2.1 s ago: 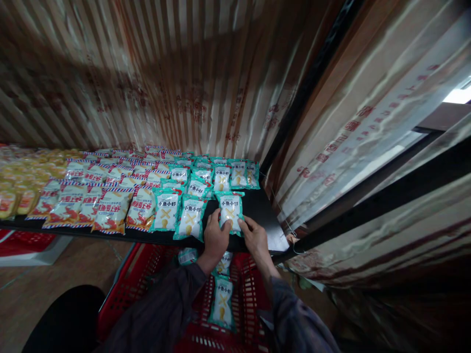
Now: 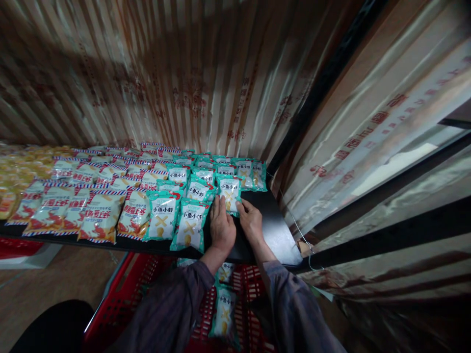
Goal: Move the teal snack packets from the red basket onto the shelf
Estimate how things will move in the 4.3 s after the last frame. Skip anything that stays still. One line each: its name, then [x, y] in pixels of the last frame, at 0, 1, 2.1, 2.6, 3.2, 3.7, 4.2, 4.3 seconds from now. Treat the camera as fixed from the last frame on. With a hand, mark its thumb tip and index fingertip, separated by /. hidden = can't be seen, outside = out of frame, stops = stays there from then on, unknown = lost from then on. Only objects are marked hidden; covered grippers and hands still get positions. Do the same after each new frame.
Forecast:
right hand: [238, 202]/[234, 199] [233, 199]/[238, 190] stops

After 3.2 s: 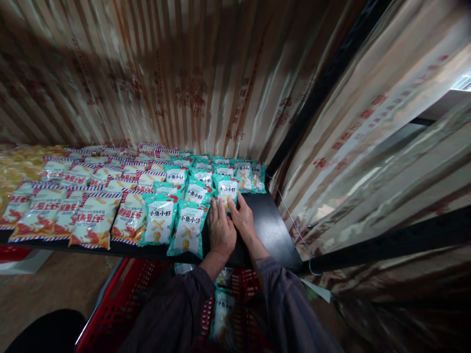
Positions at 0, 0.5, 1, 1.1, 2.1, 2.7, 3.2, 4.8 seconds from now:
left hand: [224, 218]/[220, 200] [224, 218]/[219, 200] [224, 218]/[218, 200] [224, 218]/[219, 201] [224, 218]/[218, 200] [224, 218]/[220, 200] [229, 216]/[226, 202] [205, 309]/[213, 285]
right hand: [230, 200]/[234, 190] [230, 199]/[234, 190] [230, 200]/[235, 190] [230, 199]/[234, 190] [230, 200]/[236, 189] [230, 200]/[234, 190] [232, 204]/[238, 193] [214, 298]/[207, 279]

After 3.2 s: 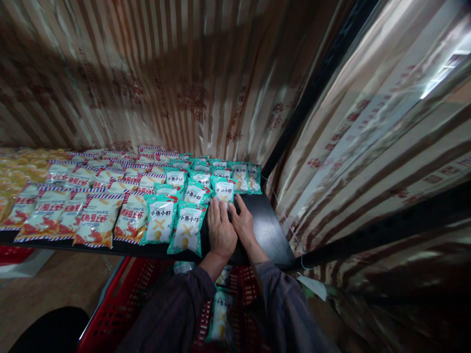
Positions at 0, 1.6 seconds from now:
left hand: [227, 216]/[224, 202] [204, 306]/[212, 283]
right hand: [230, 204]/[235, 194] [212, 294]/[206, 277]

